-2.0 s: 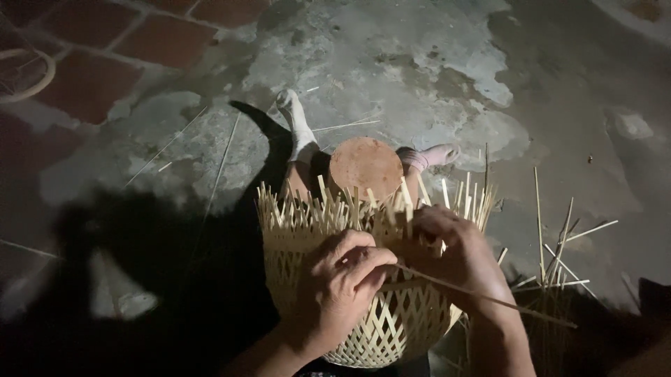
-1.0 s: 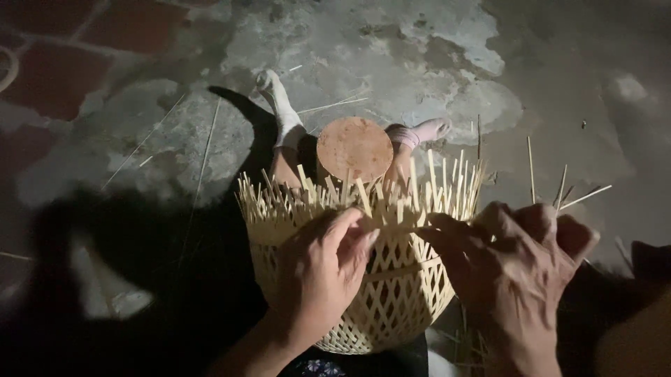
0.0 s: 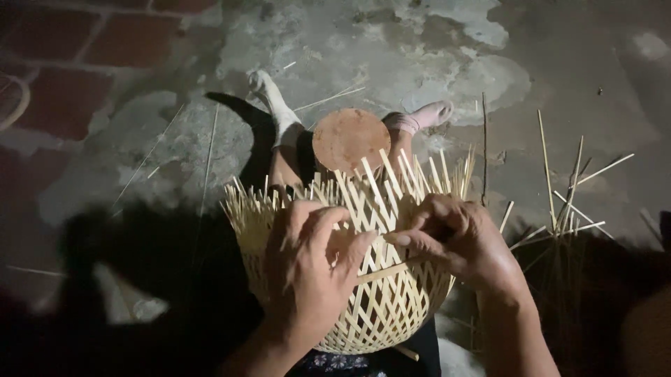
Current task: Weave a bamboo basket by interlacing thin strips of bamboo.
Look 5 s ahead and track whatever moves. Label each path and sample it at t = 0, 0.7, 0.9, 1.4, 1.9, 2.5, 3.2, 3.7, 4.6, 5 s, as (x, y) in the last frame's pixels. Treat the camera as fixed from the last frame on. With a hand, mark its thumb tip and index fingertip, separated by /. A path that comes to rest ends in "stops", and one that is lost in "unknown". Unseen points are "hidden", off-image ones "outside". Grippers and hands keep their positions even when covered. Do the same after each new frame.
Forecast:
thin bamboo weaving strip: (386, 238) (435, 227) (428, 242) (442, 260) (433, 235) (410, 232) (409, 228) (374, 239) (410, 252) (416, 256)
left hand: (371, 235)/(345, 221) (382, 243)/(378, 217) (385, 238)/(378, 235) (376, 248)/(373, 241) (375, 242)/(367, 232) (372, 233)/(352, 192) (186, 225)/(181, 212) (228, 240)/(223, 228) (373, 251)/(363, 247) (373, 252)/(365, 244)
right hand: (411, 228)/(412, 235) (488, 219)/(499, 205) (418, 221)/(421, 197) (388, 244)/(383, 199) (392, 241)/(391, 232) (418, 233)/(426, 235) (423, 227)/(431, 224) (386, 242)/(403, 241) (411, 245)/(406, 209) (421, 207)/(411, 209)

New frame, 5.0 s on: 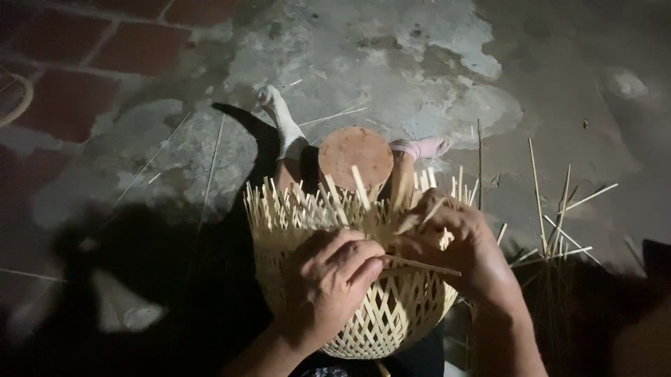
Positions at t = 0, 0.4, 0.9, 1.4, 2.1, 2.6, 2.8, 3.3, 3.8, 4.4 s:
woven bamboo basket: (356, 270) (354, 270) (353, 268) (356, 271) (354, 265) (357, 268) (355, 268) (357, 266) (358, 268) (364, 257)
thin bamboo weaving strip: (421, 265) (412, 263) (418, 243) (407, 250) (396, 251) (398, 253) (396, 255) (415, 253) (408, 253) (414, 251)
left hand: (379, 260)/(373, 252) (381, 260)/(371, 254) (369, 255)/(365, 247) (377, 250)/(362, 244) (372, 236)/(359, 235) (384, 249)/(363, 236) (388, 245)/(367, 224) (383, 262)/(382, 244) (387, 258)/(388, 244) (381, 258)/(384, 244)
right hand: (424, 219)/(413, 222) (426, 241)/(411, 237) (437, 246)/(435, 231) (426, 241)/(417, 241) (414, 250)/(415, 248) (409, 256)/(413, 250) (408, 258)/(413, 251) (506, 233)/(502, 233) (432, 253)/(431, 241) (444, 242)/(448, 231)

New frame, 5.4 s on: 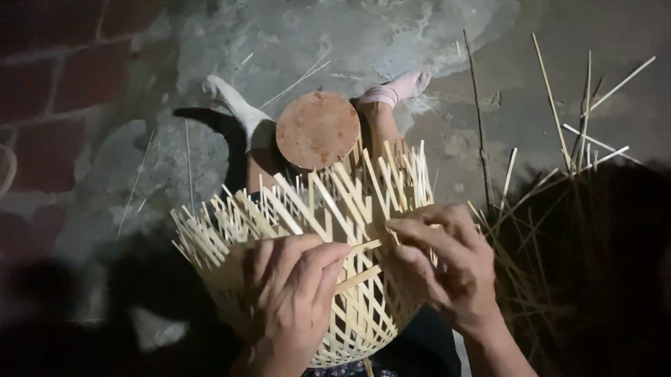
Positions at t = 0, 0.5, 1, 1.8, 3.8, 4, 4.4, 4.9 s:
woven bamboo basket: (309, 267) (297, 277) (310, 259) (349, 237) hidden (330, 237) (307, 271) (314, 275)
thin bamboo weaving strip: (369, 246) (357, 236) hidden hidden hidden hidden hidden hidden
long pale bamboo strip: hidden hidden hidden hidden hidden (530, 166) (422, 236) (420, 241)
left hand: (341, 260)/(337, 243) (329, 250)/(320, 230) (317, 245)/(337, 213) (325, 242)/(314, 231) unknown
right hand: (399, 243)/(395, 225) (373, 253)/(376, 234) (367, 267)/(366, 255) (390, 246)/(394, 238) (598, 113)/(588, 110) (570, 164)/(570, 166) (421, 240)/(421, 231) (421, 242)/(419, 237)

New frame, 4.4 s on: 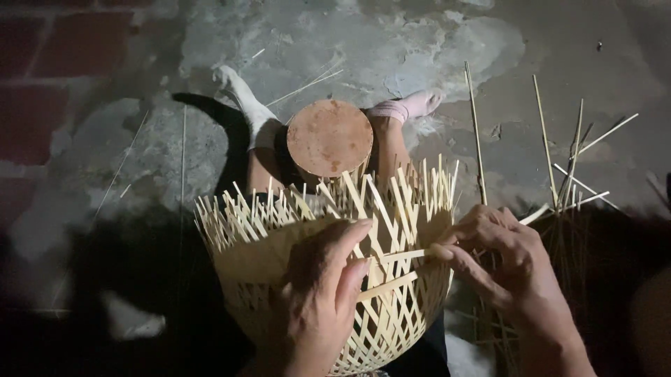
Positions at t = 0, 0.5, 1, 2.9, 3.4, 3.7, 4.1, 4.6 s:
woven bamboo basket: (330, 274) (335, 278) (332, 277) (349, 260) (350, 262) (350, 264) (350, 267) (312, 290)
long pale bamboo strip: (440, 249) (438, 253) (433, 255) (507, 208) (497, 212) (491, 214) (482, 218) (445, 213)
small glue bottle with yellow nozzle: outside outside outside outside outside outside (573, 364) (480, 273)
left hand: (366, 260)/(358, 220) (368, 267)/(359, 223) (353, 257)/(322, 198) (345, 272)/(334, 261) unknown
right hand: (440, 253)/(439, 245) (440, 255)/(437, 250) (444, 260)/(436, 246) (486, 249)/(511, 241) outside outside (567, 362)/(585, 365) (481, 292)/(472, 238)

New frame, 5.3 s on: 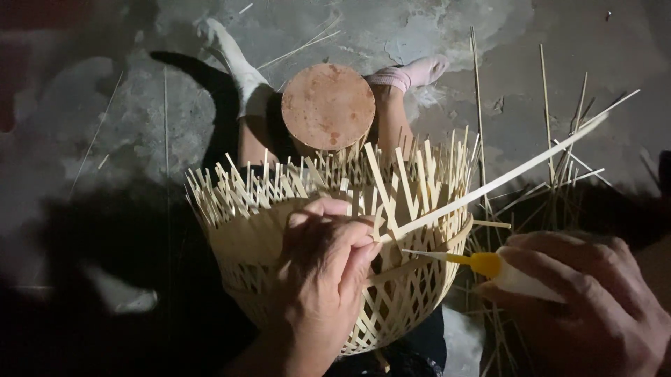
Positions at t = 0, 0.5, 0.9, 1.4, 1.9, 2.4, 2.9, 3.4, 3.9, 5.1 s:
woven bamboo basket: (333, 253) (333, 254) (338, 254) (338, 253) (337, 252) (336, 251) (338, 250) (339, 251) (330, 241) (397, 192)
long pale bamboo strip: (493, 185) (493, 185) (498, 188) (498, 184) (498, 184) (494, 184) (496, 181) (496, 183) (465, 210) (446, 169)
small glue bottle with yellow nozzle: (514, 274) (490, 272) (486, 273) (480, 274) (480, 272) (489, 269) (485, 267) (494, 229) (502, 194) hidden
left hand: (381, 242)/(364, 237) (375, 238)/(366, 228) (381, 233)/(371, 221) (387, 245)/(377, 234) (386, 240)/(375, 237) (374, 231)/(367, 222) (394, 259)/(371, 225) (377, 242)/(364, 220) (364, 242)/(350, 210) (391, 227)/(399, 204)
right hand: (480, 296)/(511, 250) (492, 306)/(485, 276) (478, 320)/(476, 282) (469, 316)/(467, 289) (460, 325)/(466, 284) (487, 322)/(485, 291) (484, 315)/(472, 287) unknown

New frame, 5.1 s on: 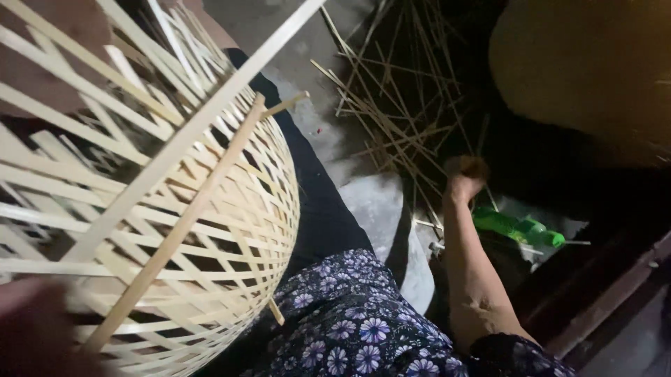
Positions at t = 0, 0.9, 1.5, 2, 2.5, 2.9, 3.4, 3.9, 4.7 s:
woven bamboo basket: (136, 215) outside outside outside outside outside outside (139, 376) outside
long pale bamboo strip: (199, 124) (230, 191) (214, 235) (209, 266) (195, 280) (189, 276) (188, 280) (207, 241) (179, 282)
left hand: (173, 258)/(143, 235) (118, 342)/(52, 336) outside outside outside outside outside outside outside
right hand: (445, 169)/(455, 161) (394, 143)/(397, 134) (181, 280)/(131, 239) (198, 285)/(160, 241) (204, 279)/(191, 264) (198, 269)/(182, 251) (210, 271)/(176, 256) (222, 227)/(206, 213) (200, 273)/(174, 262)

